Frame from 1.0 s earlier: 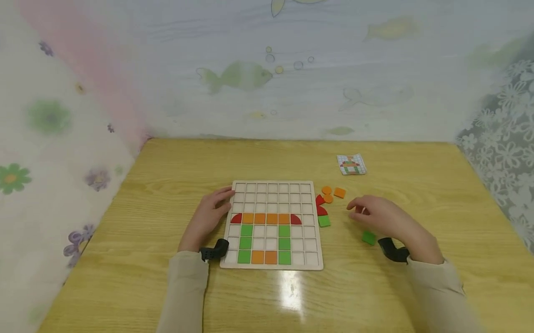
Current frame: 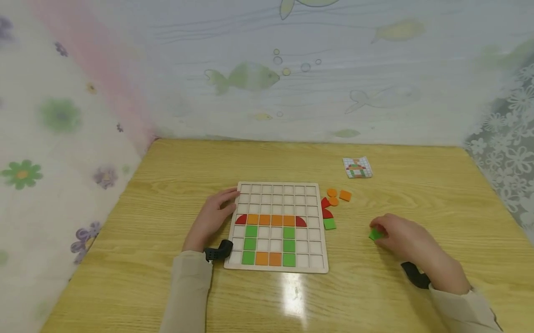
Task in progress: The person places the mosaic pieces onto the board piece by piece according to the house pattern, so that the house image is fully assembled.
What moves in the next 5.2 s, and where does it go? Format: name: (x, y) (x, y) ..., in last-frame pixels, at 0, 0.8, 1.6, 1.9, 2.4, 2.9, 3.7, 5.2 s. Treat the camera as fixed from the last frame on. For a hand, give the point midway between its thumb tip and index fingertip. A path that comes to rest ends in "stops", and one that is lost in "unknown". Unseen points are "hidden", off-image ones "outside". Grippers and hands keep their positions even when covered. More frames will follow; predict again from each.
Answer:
green square tile: (375, 235) (346, 219) (283, 203) (269, 205) (265, 207) stops
right hand: (369, 237) (338, 223) (278, 202) (265, 202) (263, 204) (263, 205) (295, 213) (328, 227)

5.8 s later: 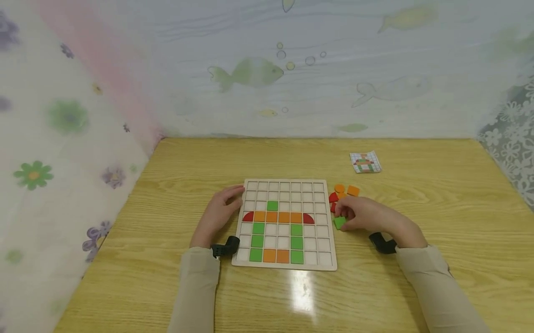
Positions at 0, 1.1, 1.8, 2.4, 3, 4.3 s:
green square tile: (340, 222) (307, 206) (288, 202) (283, 206) stops
right hand: (337, 223) (303, 205) (284, 198) (282, 203) (288, 195) (330, 194)

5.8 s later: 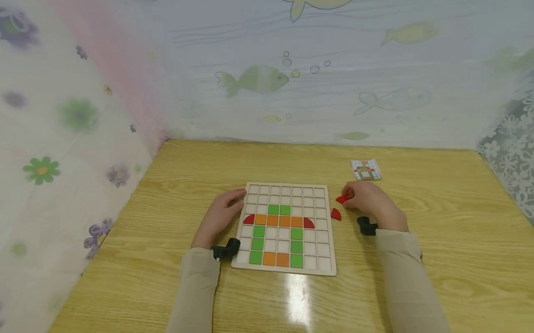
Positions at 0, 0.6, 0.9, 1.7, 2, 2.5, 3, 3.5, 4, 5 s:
red quarter-circle tile: (341, 199) (334, 201) (330, 195) (305, 201) (292, 202) (277, 205) (263, 206) (261, 210) stops
right hand: (340, 201) (334, 198) (328, 193) (301, 197) (289, 198) (273, 200) (262, 202) (262, 205) (261, 208) (295, 205)

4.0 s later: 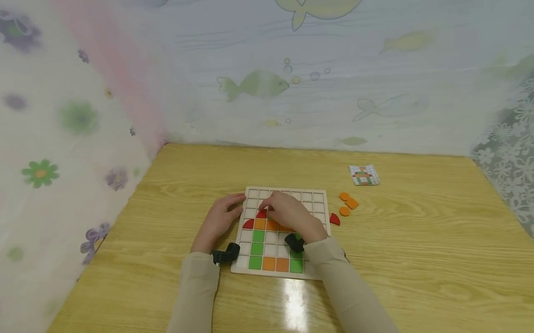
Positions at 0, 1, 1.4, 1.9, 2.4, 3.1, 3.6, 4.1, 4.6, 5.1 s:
red quarter-circle tile: (335, 219) (335, 219) (335, 219) (335, 219) (335, 218) (335, 218) (332, 210) (312, 212) (299, 213) (294, 216)
right hand: (260, 212) (295, 209) (307, 205) (324, 209) (330, 215) (331, 217) (327, 208) (305, 209) (293, 208) (290, 214)

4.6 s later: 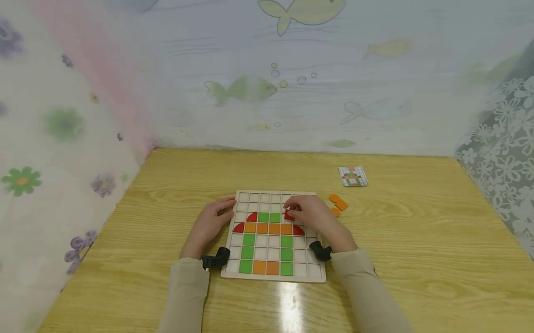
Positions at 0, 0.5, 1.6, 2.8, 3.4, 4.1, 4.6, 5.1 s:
right hand: (283, 210) (281, 216) (288, 209) (336, 198) (337, 202) (340, 204) (340, 199) (339, 195)

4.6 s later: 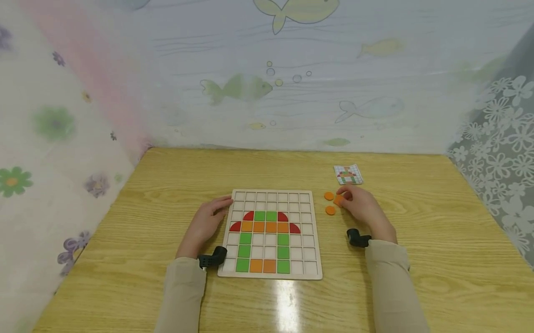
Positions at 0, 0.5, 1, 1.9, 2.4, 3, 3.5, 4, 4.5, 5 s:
orange square tile: (339, 200) (338, 197) (327, 196) (303, 198) (294, 205) (280, 201) (272, 203) stops
right hand: (335, 197) (335, 194) (322, 192) (299, 194) (290, 201) (276, 196) (270, 200) (271, 202) (283, 195) (301, 192)

